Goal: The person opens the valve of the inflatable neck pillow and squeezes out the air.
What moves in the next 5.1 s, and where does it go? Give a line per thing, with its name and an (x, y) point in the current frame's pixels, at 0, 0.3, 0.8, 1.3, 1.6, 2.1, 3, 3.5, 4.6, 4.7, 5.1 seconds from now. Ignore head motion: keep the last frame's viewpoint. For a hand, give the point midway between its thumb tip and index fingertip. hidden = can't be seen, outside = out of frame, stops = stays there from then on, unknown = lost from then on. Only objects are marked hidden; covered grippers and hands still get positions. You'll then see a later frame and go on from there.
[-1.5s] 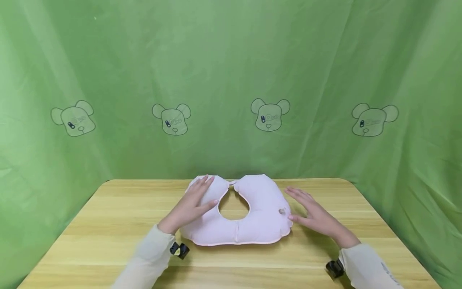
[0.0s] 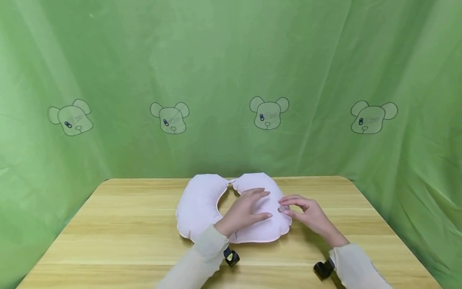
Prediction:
left hand: (281, 202) (284, 205) (288, 210) (288, 212) (288, 213) (290, 212) (288, 212) (288, 212) (285, 211) stops
right hand: (293, 207) (293, 208) (292, 210) (290, 209) (290, 210) (291, 210) (290, 209) (289, 209) (286, 208) stops

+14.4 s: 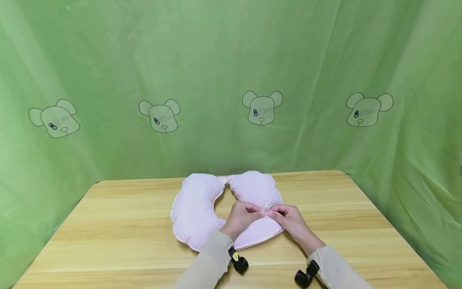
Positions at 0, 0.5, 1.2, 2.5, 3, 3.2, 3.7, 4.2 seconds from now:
left hand: (275, 211) (275, 212) (275, 213) (274, 210) (273, 207) (272, 206) (234, 180) (204, 176)

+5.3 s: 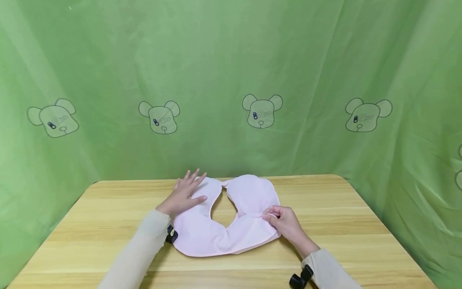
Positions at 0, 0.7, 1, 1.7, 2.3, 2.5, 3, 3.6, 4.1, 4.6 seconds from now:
left hand: (217, 184) (220, 191) (220, 192) (220, 194) (221, 195) stops

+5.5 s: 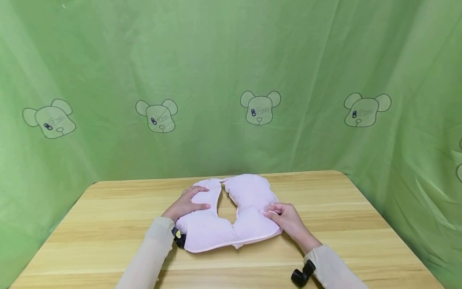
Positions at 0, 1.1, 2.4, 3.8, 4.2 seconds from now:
left hand: (221, 197) (222, 198) (221, 198) (218, 206) (222, 213)

